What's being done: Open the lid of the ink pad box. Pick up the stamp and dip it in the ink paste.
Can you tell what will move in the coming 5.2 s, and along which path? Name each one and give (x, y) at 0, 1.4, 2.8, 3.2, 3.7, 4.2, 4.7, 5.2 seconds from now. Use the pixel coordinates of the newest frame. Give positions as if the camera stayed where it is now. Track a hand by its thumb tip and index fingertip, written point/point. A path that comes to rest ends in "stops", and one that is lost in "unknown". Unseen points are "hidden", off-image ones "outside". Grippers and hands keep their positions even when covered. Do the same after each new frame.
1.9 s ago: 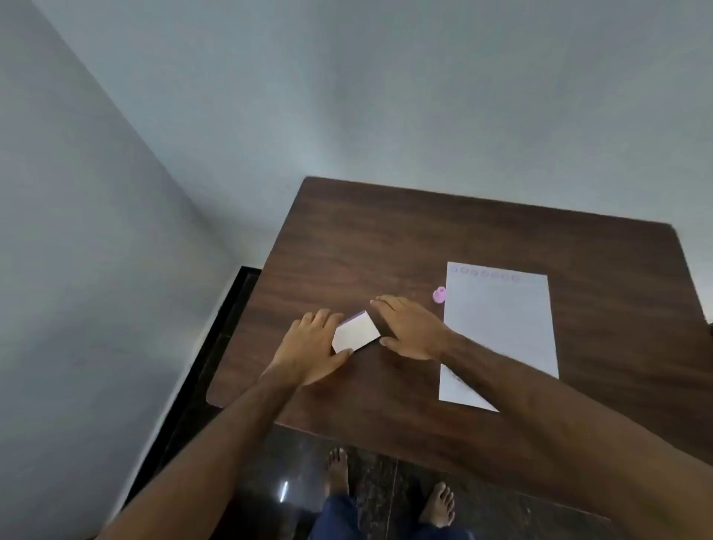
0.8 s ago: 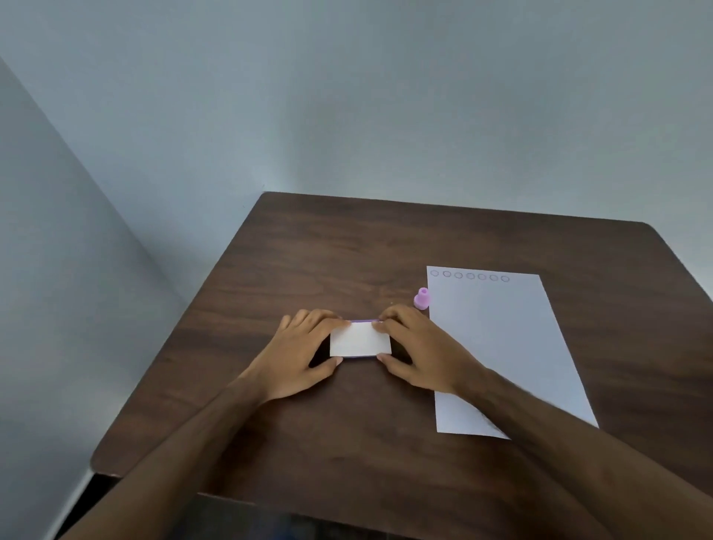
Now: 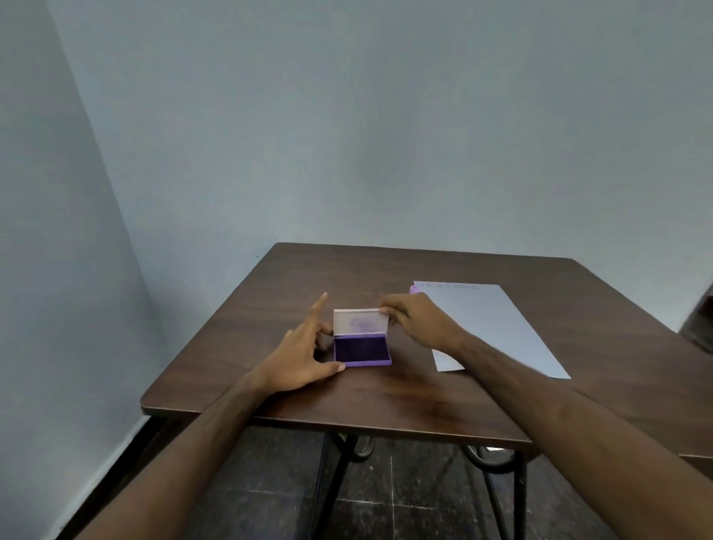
white ink pad lid: (361, 322) (319, 307) stops
purple ink pad base: (362, 351) (346, 328) (339, 333) (339, 333) (339, 333) (339, 333) (339, 333) (332, 337)
small pink stamp: (414, 289) (414, 289) (341, 317) (340, 315) (355, 315) (336, 326) stops
round pink stamp cap: (413, 300) (413, 300) (332, 316) (326, 312) (309, 315) (306, 323) stops
left hand: (347, 367)/(329, 292) (341, 333)/(321, 291) (332, 323)/(334, 302) (326, 319)/(329, 299) (314, 317)/(310, 308) (311, 319)/(302, 313) (306, 317)/(313, 315) (307, 321)/(318, 323)
right hand: (387, 308)/(385, 319) (427, 286)/(422, 281) (340, 318)/(342, 308) (342, 316)/(346, 308) (354, 304)/(357, 304) (330, 324)/(333, 318) (332, 330)/(335, 325) (329, 331)/(334, 326)

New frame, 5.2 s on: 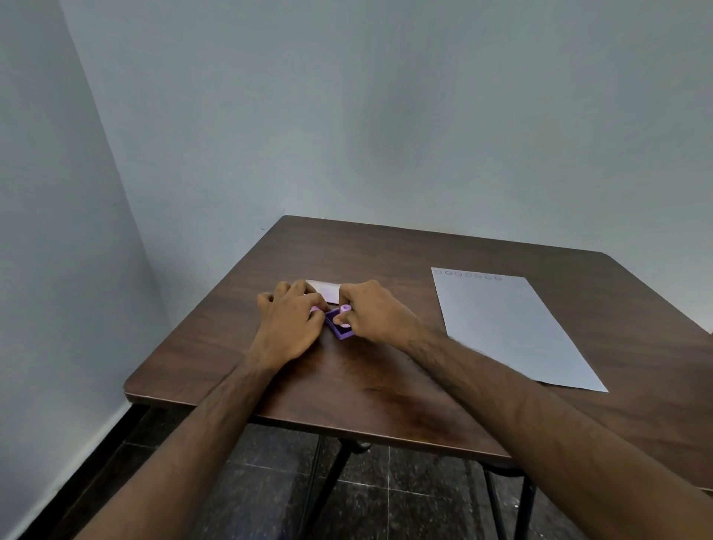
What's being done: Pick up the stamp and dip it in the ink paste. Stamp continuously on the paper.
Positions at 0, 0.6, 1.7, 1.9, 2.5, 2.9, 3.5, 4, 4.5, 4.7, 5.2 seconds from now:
small pink stamp: (345, 315) (345, 315) (346, 314) (346, 313) (473, 273) (491, 321) (517, 316) (505, 326) (507, 327) (498, 332) (482, 322)
white paper sheet with stamp marks: (502, 322) (502, 322) (502, 322) (502, 322) (502, 322) (502, 322) (579, 429) (558, 436) stops
left hand: (314, 306)/(325, 308) (311, 303)/(326, 309) (312, 302)/(325, 308) (313, 304)/(324, 311) (397, 331)/(410, 323) (444, 343)/(449, 324) (484, 409)/(486, 387) (452, 353)/(456, 342) (447, 352)/(455, 335) (450, 354)/(459, 329) (445, 350)/(456, 334)
right hand: (337, 319)/(344, 313) (336, 318)/(344, 313) (341, 317)/(344, 313) (337, 316)/(344, 311) (478, 272)/(469, 278) (498, 317)/(492, 327) (528, 315)/(520, 319) (515, 327)/(508, 330) (516, 326)/(505, 328) (509, 328)/(497, 330) (493, 326)/(485, 322)

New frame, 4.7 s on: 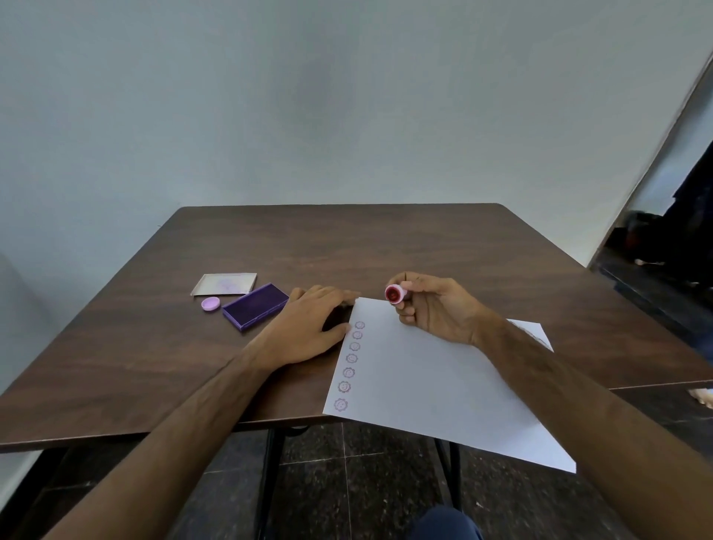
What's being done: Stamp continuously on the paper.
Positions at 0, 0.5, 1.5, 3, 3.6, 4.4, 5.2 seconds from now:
small pink stamp: (396, 293) (378, 286) (363, 302) (363, 308) stops
left hand: (352, 322)/(359, 296) (348, 320)/(359, 302) (354, 322)/(350, 269) stops
right hand: (401, 287)/(390, 292) (385, 289)/(376, 286) (362, 299)/(357, 293) (361, 309)/(360, 304) (359, 309)/(366, 305) (359, 309)/(361, 306) (360, 311)/(361, 307)

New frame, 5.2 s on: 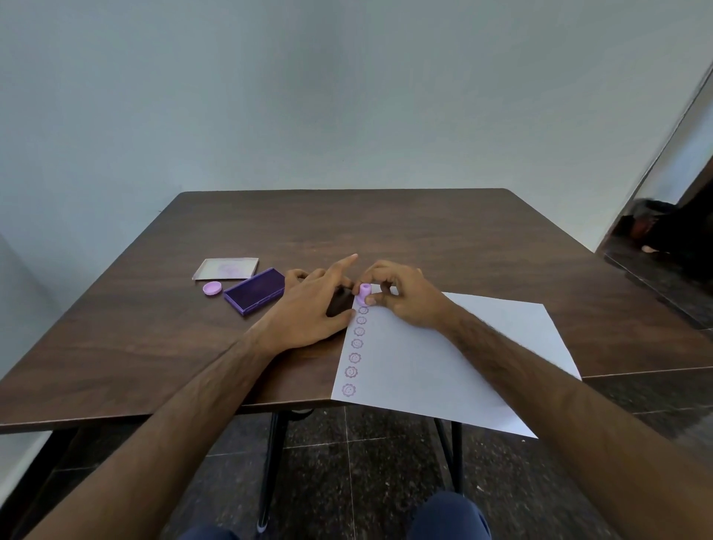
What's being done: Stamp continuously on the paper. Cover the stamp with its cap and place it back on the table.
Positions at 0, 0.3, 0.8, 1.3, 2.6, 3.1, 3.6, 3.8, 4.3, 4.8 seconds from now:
small pink stamp: (364, 295) (364, 294) (394, 254) (396, 239) (283, 267) (310, 284) (308, 297) (308, 299) (307, 303) (284, 280)
round pink stamp cap: (213, 288) (213, 288) (213, 288) (213, 288) (228, 282) (285, 285) (291, 300) (292, 302) (295, 305) (276, 288)
white paper sheet with stamp marks: (452, 357) (452, 357) (452, 357) (416, 345) (407, 342) stops
left hand: (360, 308)/(353, 252) (359, 307)/(353, 252) (356, 307)/(353, 251) (322, 279)/(334, 260) (235, 291)/(228, 276) (284, 297)/(285, 278) (299, 309)/(290, 282) (298, 313)/(294, 272) (296, 314)/(297, 283) (287, 291)/(272, 253)
right hand: (363, 295)/(364, 291) (363, 296)/(363, 291) (393, 257)/(387, 252) (393, 240)/(397, 237) (286, 268)/(285, 260) (314, 286)/(313, 281) (308, 302)/(311, 288) (307, 302)/(311, 290) (305, 304)/(307, 293) (274, 282)/(278, 274)

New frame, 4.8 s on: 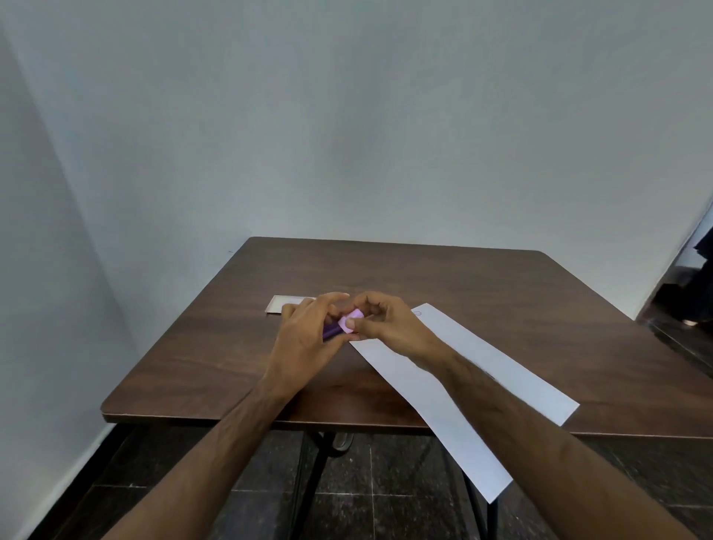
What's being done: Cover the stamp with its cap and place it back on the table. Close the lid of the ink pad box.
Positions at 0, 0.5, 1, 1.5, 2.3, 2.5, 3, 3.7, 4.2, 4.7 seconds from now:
white ink pad lid: (285, 303) (285, 303) (285, 303) (291, 304) (288, 287) (287, 280) (310, 281) (321, 304) (319, 310) (319, 314)
small pink stamp: (353, 320) (347, 288) (343, 294) stops
round pink stamp cap: (345, 325) (344, 297) (343, 303) stops
left hand: (355, 328)/(344, 297) (273, 311)/(273, 295) (276, 314)/(272, 295) (274, 314)/(270, 294) (268, 313)/(267, 286) (269, 303)/(259, 279) (282, 293)/(280, 283) (290, 320)/(295, 315) (287, 321)/(293, 316) (280, 329)/(291, 322)
right hand: (344, 320)/(346, 314) (343, 293)/(346, 292) (340, 295)/(343, 293) (321, 292)/(319, 292) (315, 282)/(316, 282) (311, 272)/(310, 271) (339, 273)/(338, 266) (348, 294)/(336, 291) (350, 300)/(336, 301) (350, 310)/(339, 307)

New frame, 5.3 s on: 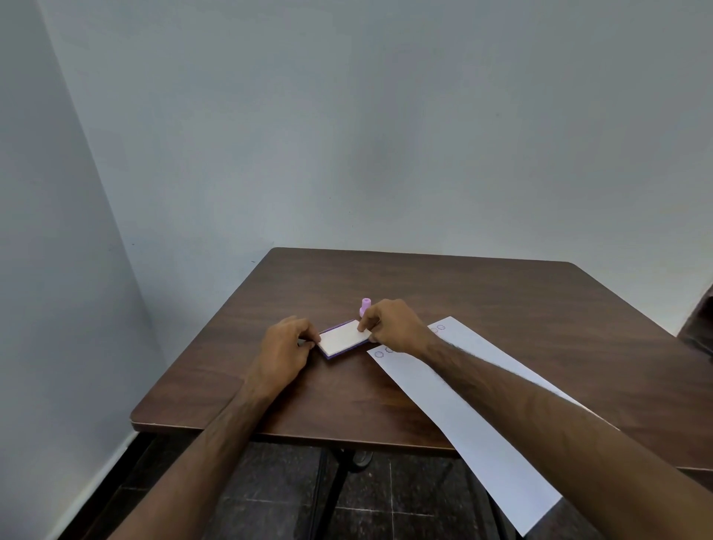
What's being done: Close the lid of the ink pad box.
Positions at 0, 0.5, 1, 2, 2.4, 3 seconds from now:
white ink pad lid: (343, 337) (342, 337) (330, 332) (319, 333) stops
purple ink pad base: (345, 347) (346, 347) (334, 341) (330, 347) stops
white paper sheet with stamp marks: (474, 405) (474, 405) (474, 405) (458, 379) (446, 361) (446, 363)
left hand: (304, 347)/(313, 344) (342, 355)/(322, 341) (323, 347)/(324, 328) (416, 358)/(412, 340) (415, 347)/(404, 323) (412, 343)/(399, 332)
right hand: (375, 336)/(362, 326) (373, 338)/(359, 325) (356, 331)/(341, 323) (464, 365)/(459, 341) (454, 347)/(453, 326) (451, 341)/(450, 327)

